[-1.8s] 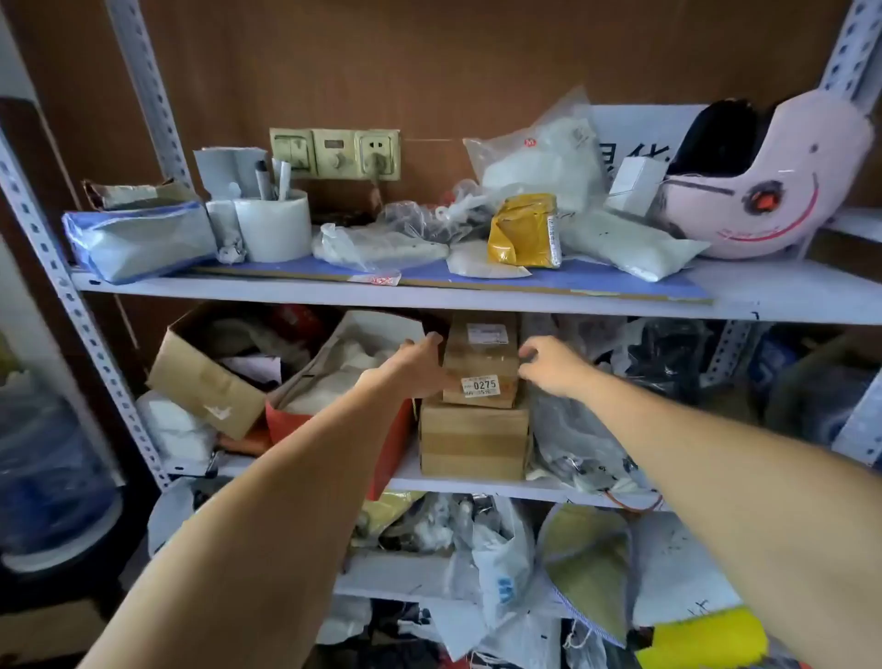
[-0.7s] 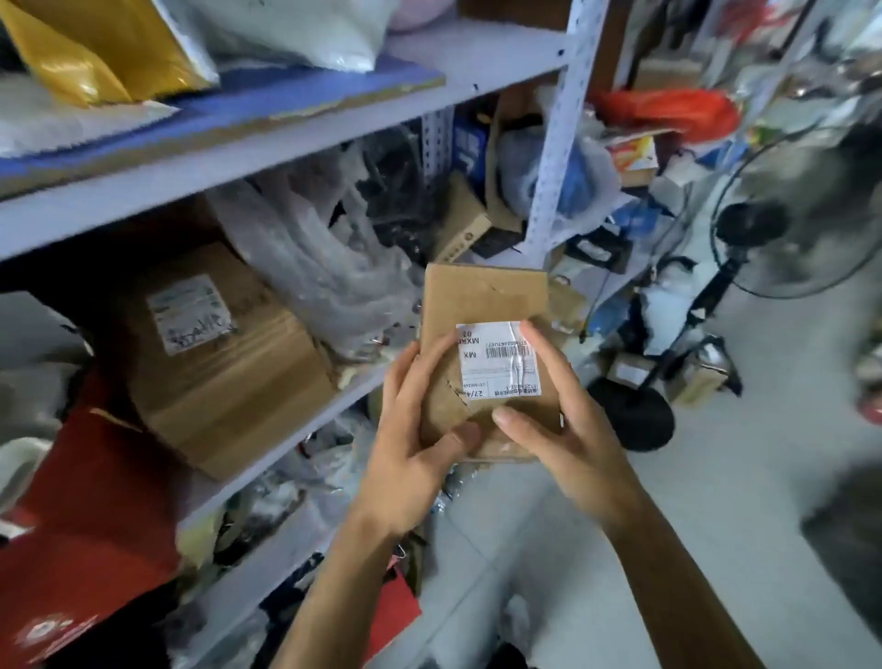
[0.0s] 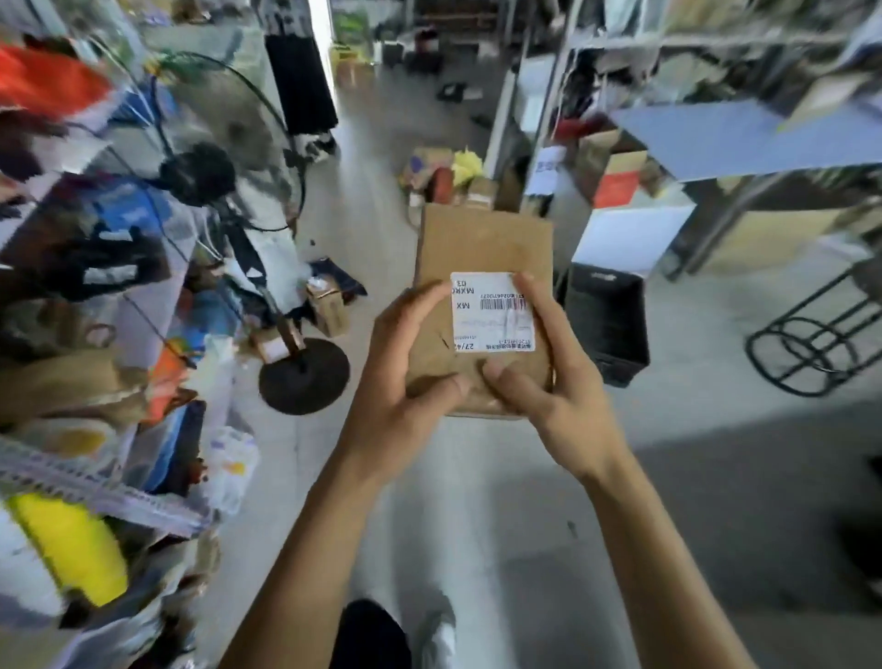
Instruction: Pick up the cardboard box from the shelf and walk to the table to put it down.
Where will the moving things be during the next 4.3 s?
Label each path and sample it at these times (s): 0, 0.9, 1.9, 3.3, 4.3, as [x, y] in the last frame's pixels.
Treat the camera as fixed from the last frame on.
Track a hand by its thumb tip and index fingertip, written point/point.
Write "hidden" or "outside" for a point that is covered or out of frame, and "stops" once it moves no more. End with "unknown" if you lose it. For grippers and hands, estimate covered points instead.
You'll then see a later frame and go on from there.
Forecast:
small sealed cardboard box: [485, 308] [792, 193] outside outside [814, 106]
left hand: [462, 376]/[450, 288] [744, 223]/[778, 183] outside outside [823, 112]/[811, 102]
right hand: [489, 366]/[515, 279] [768, 220]/[824, 190] outside outside [824, 110]/[812, 97]

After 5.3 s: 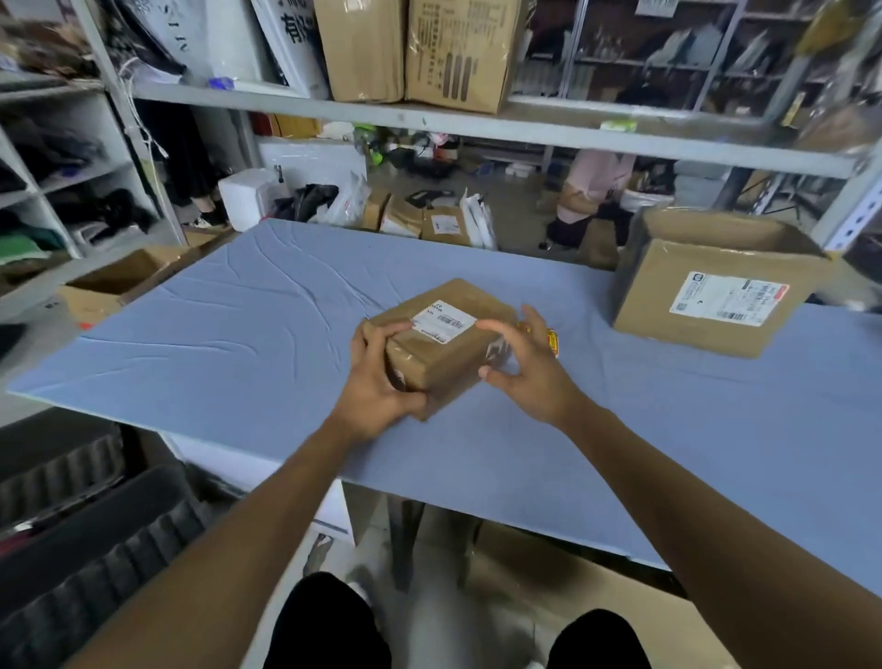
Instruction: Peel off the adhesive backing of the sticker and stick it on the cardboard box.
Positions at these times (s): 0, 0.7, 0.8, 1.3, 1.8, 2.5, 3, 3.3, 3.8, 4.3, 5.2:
small sealed cardboard box: [444, 342] [429, 305] stops
yellow and red fragile sticker: [553, 342] [553, 342] [553, 342] [553, 342] [545, 343] [562, 337] [464, 395] [467, 397] [466, 411] [465, 392] [473, 392]
left hand: [429, 406]/[413, 328] [381, 338]/[354, 313] [394, 358]/[379, 342] [540, 358]/[520, 323] [530, 349]/[527, 337] [544, 346]/[532, 319] [455, 389]/[449, 388] [448, 389]/[449, 387] [453, 387]/[467, 388] [467, 393]/[471, 386] [465, 394]/[470, 395]
right hand: [479, 371]/[474, 327] [485, 354]/[489, 286] [518, 366]/[515, 305] [546, 354]/[555, 341] [543, 344]/[556, 331] [565, 338]/[557, 340] [487, 382]/[482, 384] [486, 387]/[486, 390] [474, 386]/[474, 396] [479, 385]/[474, 393] [484, 393]/[472, 393]

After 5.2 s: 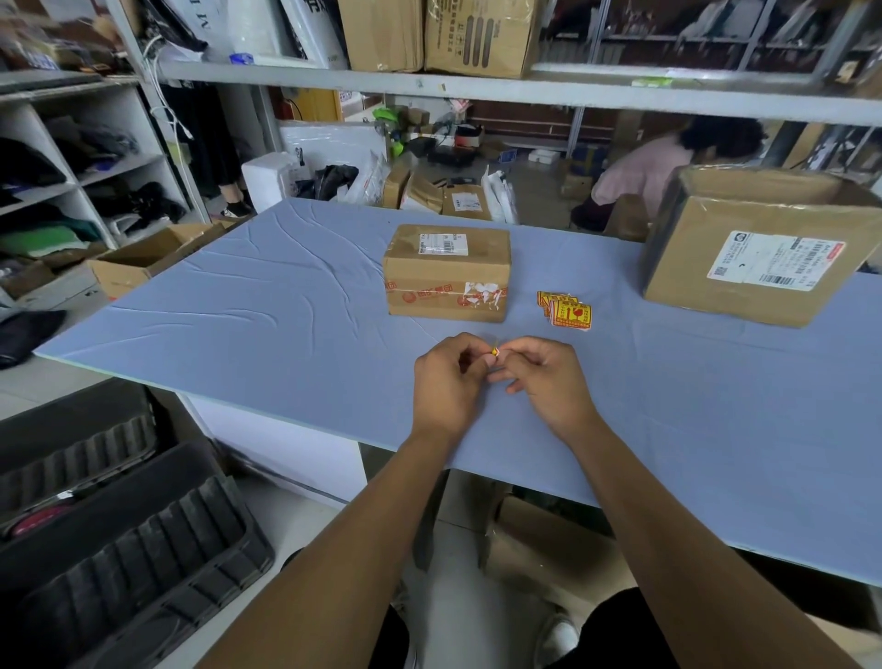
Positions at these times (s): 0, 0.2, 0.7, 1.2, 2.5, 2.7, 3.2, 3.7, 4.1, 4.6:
yellow and red fragile sticker: [493, 353] [493, 353] [493, 354] [489, 347] [485, 336] [485, 310] [486, 289] stops
left hand: [486, 356]/[491, 357] [486, 357]/[492, 358] [489, 355]/[493, 357] [456, 349]/[470, 354] [474, 333]/[477, 331] [475, 308]/[461, 297] [475, 277]/[458, 288] [475, 273]/[444, 284] [477, 274]/[429, 244] [483, 288]/[431, 244]
right hand: [506, 356]/[493, 356] [506, 355]/[493, 357] [504, 353]/[491, 358] [556, 359]/[551, 367] [502, 329]/[498, 332] [499, 309]/[499, 310] [498, 285]/[512, 253] [496, 273]/[508, 258] [486, 273]/[507, 258] [485, 285]/[495, 248]

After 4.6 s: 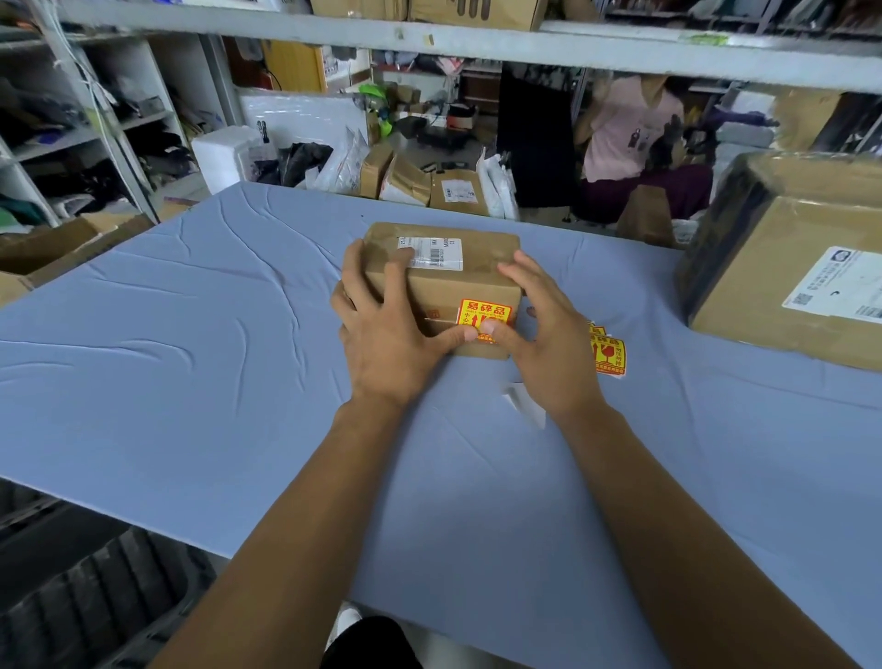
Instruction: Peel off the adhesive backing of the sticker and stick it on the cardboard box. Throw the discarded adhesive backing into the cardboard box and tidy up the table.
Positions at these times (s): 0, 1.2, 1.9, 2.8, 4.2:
white sticker backing paper: [525, 404] [523, 435] [647, 536] hidden hidden
left hand: [483, 322]/[409, 256] [518, 439]/[523, 421] [661, 552]/[672, 534] outside/[868, 378] [404, 303]/[405, 234]
right hand: [485, 318]/[500, 264] [527, 435]/[525, 435] [669, 549]/[667, 532] outside [557, 269]/[547, 233]

